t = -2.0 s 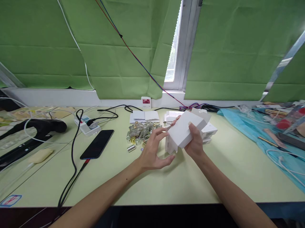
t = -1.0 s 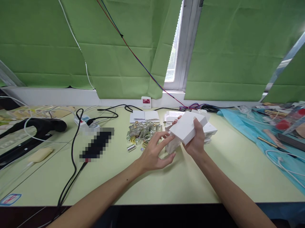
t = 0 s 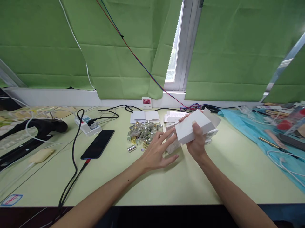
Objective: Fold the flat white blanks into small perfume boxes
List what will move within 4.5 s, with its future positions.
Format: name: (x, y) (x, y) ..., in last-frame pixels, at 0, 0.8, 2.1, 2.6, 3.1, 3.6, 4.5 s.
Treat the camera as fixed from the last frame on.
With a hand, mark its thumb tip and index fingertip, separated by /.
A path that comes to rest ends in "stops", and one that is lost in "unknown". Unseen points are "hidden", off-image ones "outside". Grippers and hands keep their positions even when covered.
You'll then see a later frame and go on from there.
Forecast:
left hand: (177, 154)/(180, 134) (177, 154)/(180, 135) (176, 154)/(180, 136) (173, 148)/(177, 136) (172, 148)/(177, 140) (171, 148)/(177, 142) (169, 149)/(179, 143)
right hand: (193, 122)/(198, 112) (193, 121)/(197, 113) (190, 116)/(196, 115) (194, 115)/(198, 117) (194, 114)/(197, 117) (192, 115)/(196, 117) (184, 118)/(197, 114)

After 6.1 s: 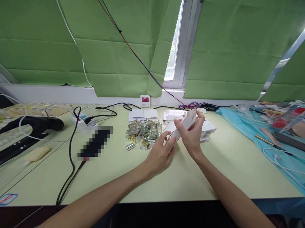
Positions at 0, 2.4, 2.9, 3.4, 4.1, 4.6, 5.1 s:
white perfume box with green flower picture: (183, 127) (171, 137) (170, 137) (170, 137) (164, 137) stops
right hand: (175, 120)/(193, 110) (162, 150)/(175, 122) (160, 152)/(174, 121) (164, 151)/(174, 121) (169, 153)/(166, 123) (174, 144)/(166, 124) (176, 139)/(166, 137)

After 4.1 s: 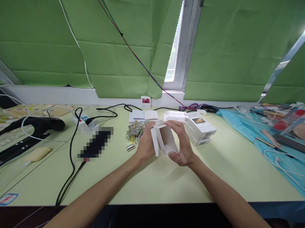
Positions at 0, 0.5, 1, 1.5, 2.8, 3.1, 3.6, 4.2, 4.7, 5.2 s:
right hand: (169, 155)/(166, 124) (174, 146)/(166, 125) (176, 140)/(166, 138) (173, 142)/(164, 134) (169, 139)/(161, 130) (168, 137)/(160, 128) (167, 135)/(160, 138) (171, 132)/(173, 144) (170, 131)/(175, 142) (173, 128)/(177, 140)

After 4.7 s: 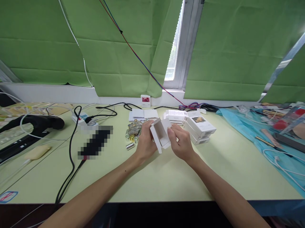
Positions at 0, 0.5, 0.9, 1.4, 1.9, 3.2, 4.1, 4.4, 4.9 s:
white perfume box with green flower picture: (161, 134) (164, 133) (165, 132) (167, 133) (168, 133) (168, 133) (172, 138) (173, 136) (173, 133)
left hand: (162, 137)/(157, 121) (163, 139)/(158, 122) (165, 143)/(161, 129) (164, 142)/(160, 125) (168, 145)/(159, 127) (175, 152)/(170, 137) (174, 149)/(167, 131) (175, 151)/(171, 136) (172, 143)/(171, 138)
right hand: (169, 129)/(175, 141) (173, 127)/(176, 139) (173, 127)/(178, 138) (167, 133)/(171, 128) (168, 132)/(172, 127) (161, 146)/(166, 117) (168, 134)/(173, 120) (177, 125)/(172, 116) (181, 118)/(167, 118)

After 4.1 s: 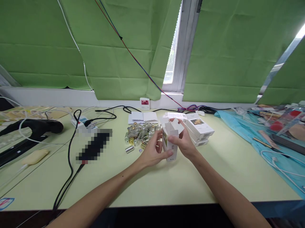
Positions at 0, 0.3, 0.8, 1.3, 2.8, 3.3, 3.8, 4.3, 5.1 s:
white perfume box with green flower picture: (171, 141) (173, 138) (172, 136) (168, 124) (198, 114) (198, 118) (197, 117) (201, 120) (201, 120)
left hand: (173, 152)/(166, 134) (174, 154)/(171, 139) (171, 146)/(170, 141) (167, 136)/(159, 134) (173, 156)/(169, 162) (172, 157)/(169, 162) (172, 157)/(169, 163) (173, 161)/(168, 167) (173, 164)/(168, 168)
right hand: (167, 137)/(172, 123) (176, 128)/(171, 119) (180, 121)/(166, 121) (167, 127)/(171, 118) (196, 118)/(200, 116) (194, 120)/(200, 119) (194, 117)/(199, 111) (168, 139)/(166, 138) (170, 125)/(164, 123)

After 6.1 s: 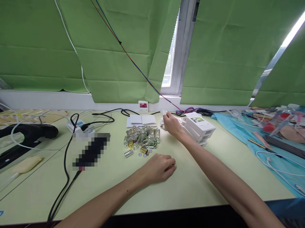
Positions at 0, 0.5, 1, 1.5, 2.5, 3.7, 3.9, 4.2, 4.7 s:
white box blank with yellow flower picture: (171, 117) (173, 120) (175, 131) (173, 135) (171, 134) (175, 133) (176, 132) stops
left hand: (174, 167)/(170, 172) (172, 163)/(170, 169) (169, 150)/(167, 150) (167, 149)/(160, 135) (169, 148)/(160, 134) (171, 147)/(166, 139) (171, 147)/(166, 140) (170, 146)/(166, 142) (168, 143)/(166, 143)
right hand: (166, 119)/(164, 121) (178, 115)/(176, 121) (187, 117)/(187, 126) (185, 120)/(186, 130) (179, 119)/(179, 119) (181, 118)/(162, 126) (182, 118)/(164, 124) (182, 118)/(164, 123) (180, 119)/(165, 124)

